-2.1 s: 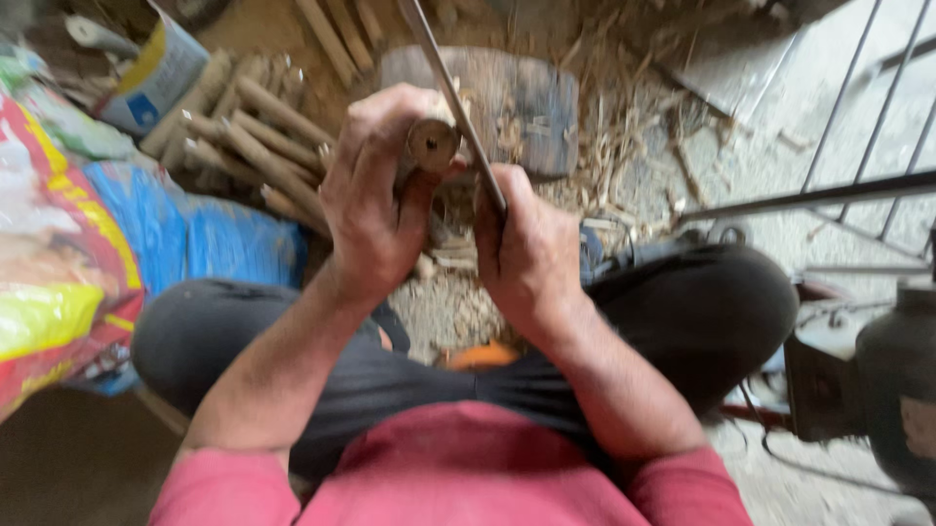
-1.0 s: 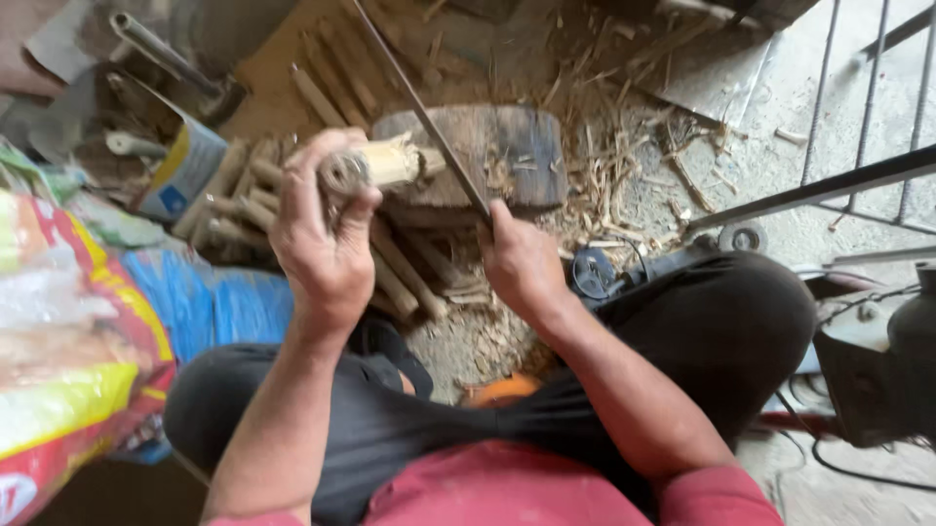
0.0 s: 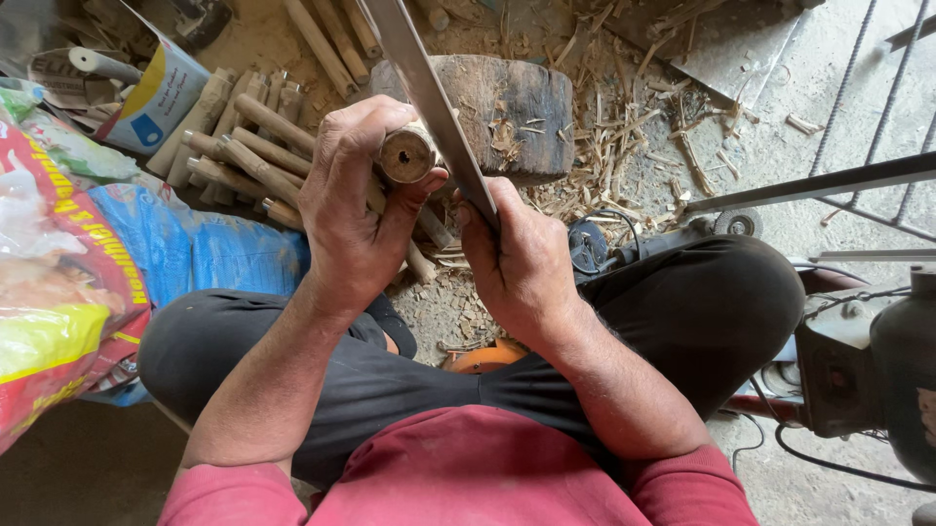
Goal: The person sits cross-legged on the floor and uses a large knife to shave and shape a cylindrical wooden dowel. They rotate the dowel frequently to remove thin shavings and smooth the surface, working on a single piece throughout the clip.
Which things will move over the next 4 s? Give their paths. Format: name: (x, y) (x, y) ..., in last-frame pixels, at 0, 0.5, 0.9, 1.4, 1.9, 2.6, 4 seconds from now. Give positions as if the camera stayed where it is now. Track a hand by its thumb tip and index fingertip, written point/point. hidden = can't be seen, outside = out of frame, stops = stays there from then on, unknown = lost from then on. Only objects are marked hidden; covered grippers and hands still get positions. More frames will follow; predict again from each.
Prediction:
wooden dowel with metal ferrule: (412, 150) (415, 156) (418, 153) (436, 165) (416, 140) (412, 145) (422, 133)
large long-bladed knife: (437, 114) (430, 113) (407, 108) (439, 92) (429, 94) (445, 111) (451, 83)
left hand: (449, 176)/(406, 124) (445, 169)/(404, 125) (415, 174)/(402, 126) (417, 153)/(443, 97) (449, 155)/(400, 89) (419, 174)/(396, 116) (463, 130)/(407, 65)
right hand: (472, 216)/(466, 194) (467, 210)/(461, 182) (458, 218)/(457, 201) (476, 177)/(482, 152) (468, 180)/(482, 171) (474, 223)/(479, 217) (474, 167)/(486, 153)

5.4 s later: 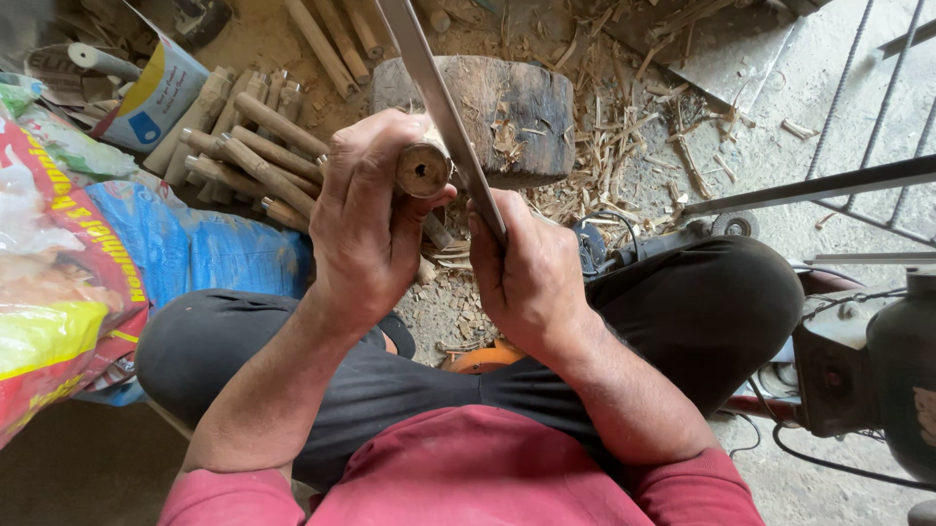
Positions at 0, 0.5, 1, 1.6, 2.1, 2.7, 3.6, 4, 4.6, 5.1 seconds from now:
wooden dowel with metal ferrule: (427, 161) (410, 145) (410, 124) (396, 136) (398, 120) (408, 131) (402, 129) (412, 126) (406, 128) (402, 121)
large long-bladed knife: (445, 120) (428, 102) (483, 125) (422, 124) (463, 133) (429, 118) (427, 118) (454, 130) (454, 125) (480, 112)
left hand: (445, 173)/(415, 126) (449, 124)/(397, 49) (405, 148)/(342, 94) (412, 138)/(352, 72) (413, 145)/(355, 88) (427, 146)/(369, 88) (430, 145)/(370, 87) (431, 145)/(370, 82) (420, 142)/(362, 95) (383, 127)/(308, 45)
right hand: (474, 218)/(471, 190) (470, 182)/(482, 178) (495, 205)/(501, 204) (479, 222)/(482, 210) (492, 219)/(497, 207) (468, 196)/(482, 193) (471, 198)/(481, 202) (487, 214)/(487, 204) (486, 211)/(483, 207) (489, 194)/(487, 194)

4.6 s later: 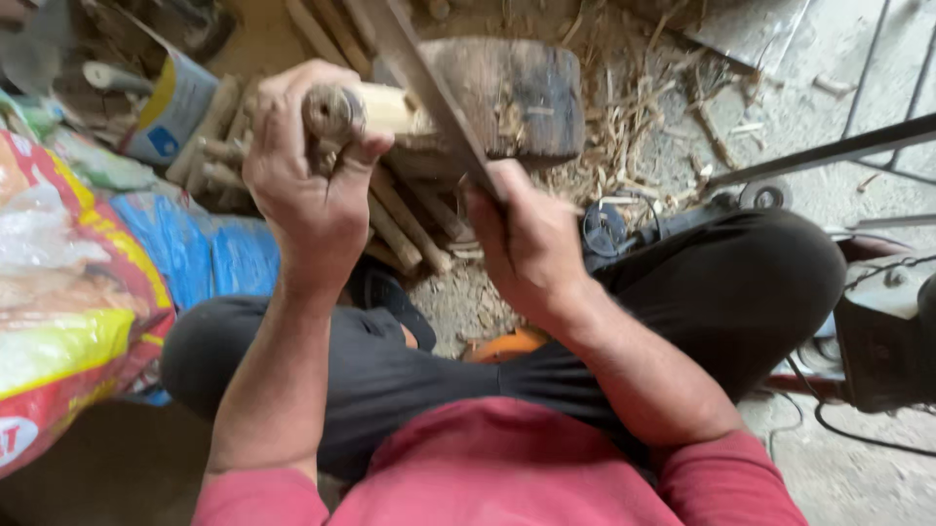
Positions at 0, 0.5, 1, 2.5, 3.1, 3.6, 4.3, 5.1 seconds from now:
wooden dowel with metal ferrule: (383, 111) (377, 103) (388, 105) (389, 101) (395, 96) (392, 96) stops
large long-bladed knife: (436, 105) (470, 92) (415, 111) (439, 110) (491, 98) (404, 99) (419, 94) (415, 95)
left hand: (398, 124)/(337, 81) (356, 111)/(276, 35) (390, 132)/(332, 79) (401, 117)/(337, 67) (382, 121)/(333, 59) (396, 127)/(341, 79) (405, 131)/(345, 72) (401, 133)/(348, 73)
right hand: (476, 191)/(473, 187) (486, 176)/(484, 175) (465, 201)/(467, 190) (481, 190)/(478, 176) (498, 182)/(495, 184) (463, 187)/(467, 174) (460, 177)/(469, 178) (472, 171)/(480, 177)

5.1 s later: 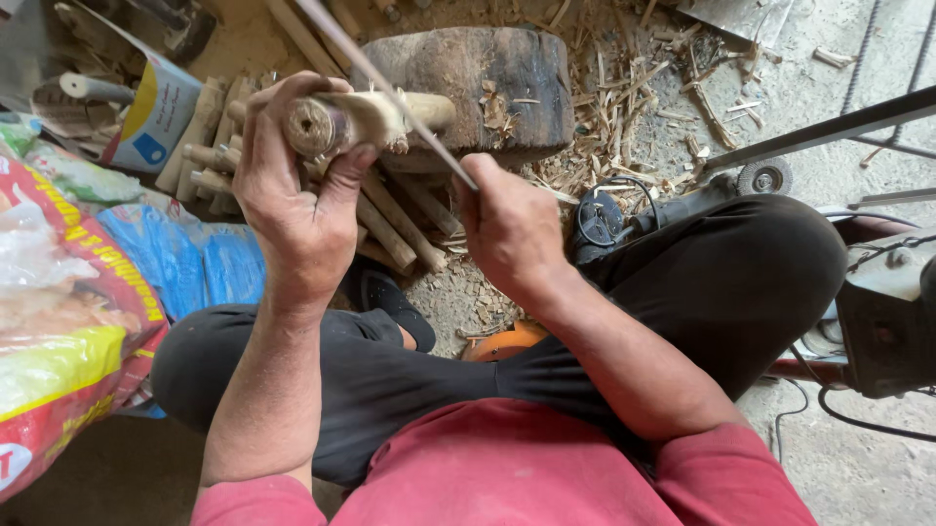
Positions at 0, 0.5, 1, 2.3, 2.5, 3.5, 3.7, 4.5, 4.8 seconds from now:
wooden dowel with metal ferrule: (371, 118) (361, 121) (352, 114) (331, 127) (332, 119) (333, 114) (333, 121) (348, 111) (337, 106)
large long-bladed knife: (398, 105) (427, 102) (398, 93) (391, 109) (443, 106) (347, 106) (335, 108) (437, 113) (451, 102)
left hand: (380, 148)/(323, 92) (360, 142)/(310, 93) (367, 130)/(287, 99) (348, 132)/(270, 127) (352, 129)/(270, 128) (348, 119)/(261, 122) (346, 122)/(258, 115) (320, 119)/(249, 102) (323, 121)/(251, 90)
right hand: (460, 178)/(469, 183) (465, 191)/(468, 187) (459, 191)/(465, 192) (437, 207)/(429, 199) (446, 200)/(436, 194) (438, 200)/(445, 197) (437, 202)/(439, 191) (477, 184)/(486, 187) (487, 186)/(488, 176)

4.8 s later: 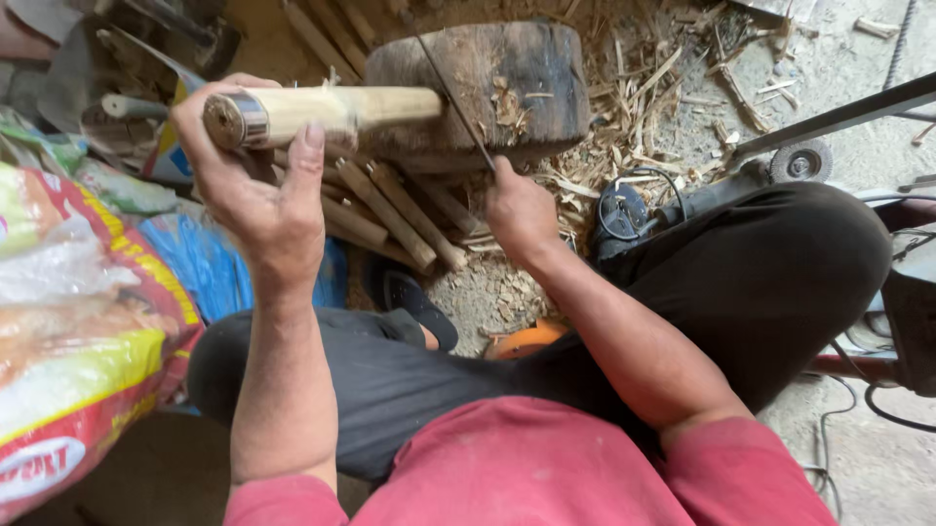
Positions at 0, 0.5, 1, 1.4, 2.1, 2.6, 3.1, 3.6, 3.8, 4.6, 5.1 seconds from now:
wooden dowel with metal ferrule: (328, 111) (333, 113) (333, 122) (332, 126) (343, 125) (350, 120) (352, 120) (353, 132) (355, 132) (371, 150) (372, 151)
large long-bladed knife: (453, 99) (428, 99) (362, 125) (370, 125) (429, 104) (399, 102) (370, 111) (357, 108) (369, 145) (379, 121) (376, 125)
left hand: (314, 126)/(242, 100) (329, 134)/(267, 93) (338, 146)/(263, 110) (342, 139)/(268, 110) (333, 149)/(273, 94) (354, 146)/(297, 105) (357, 142)/(289, 98) (358, 144)/(298, 98) (359, 158)/(303, 117) (396, 171)/(343, 127) (398, 173)/(346, 133)
right hand: (492, 183)/(494, 172) (466, 195)/(463, 191) (440, 215)/(441, 205) (443, 215)/(447, 201) (464, 194)/(464, 190) (453, 199)/(456, 189) (443, 206)/(446, 193) (440, 207)/(445, 198) (455, 242)/(455, 226) (440, 215)/(435, 193) (440, 219)/(432, 197)

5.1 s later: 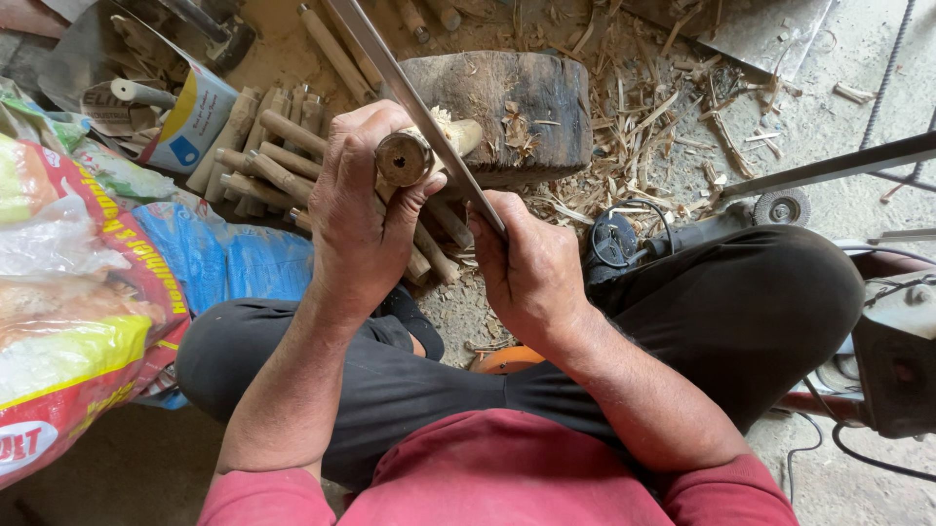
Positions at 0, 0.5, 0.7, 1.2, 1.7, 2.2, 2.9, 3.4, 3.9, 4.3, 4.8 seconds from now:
wooden dowel with metal ferrule: (423, 149) (415, 165) (417, 134) (410, 129) (405, 122) (407, 133) (414, 140) (417, 144) (423, 147) (429, 146) (434, 137)
large long-bladed knife: (427, 124) (420, 126) (452, 120) (440, 114) (464, 123) (435, 123) (452, 121) (423, 123) (420, 128) (442, 118) (474, 113)
left hand: (443, 173)/(402, 128) (428, 150)/(397, 96) (429, 160)/(391, 122) (420, 155)/(374, 111) (410, 154)/(363, 112) (420, 152)/(369, 103) (433, 157)/(376, 97) (446, 166)/(400, 123) (452, 173)/(402, 122) (454, 171)/(403, 110) (451, 175)/(399, 123)
right hand: (477, 222)/(472, 199) (476, 210)/(477, 197) (484, 197)/(495, 198) (483, 206)/(489, 200) (489, 208)/(491, 198) (483, 205)/(494, 204) (496, 216)/(496, 211) (476, 224)/(472, 205) (472, 222)/(476, 210) (484, 201)/(493, 201) (513, 219)/(515, 205)

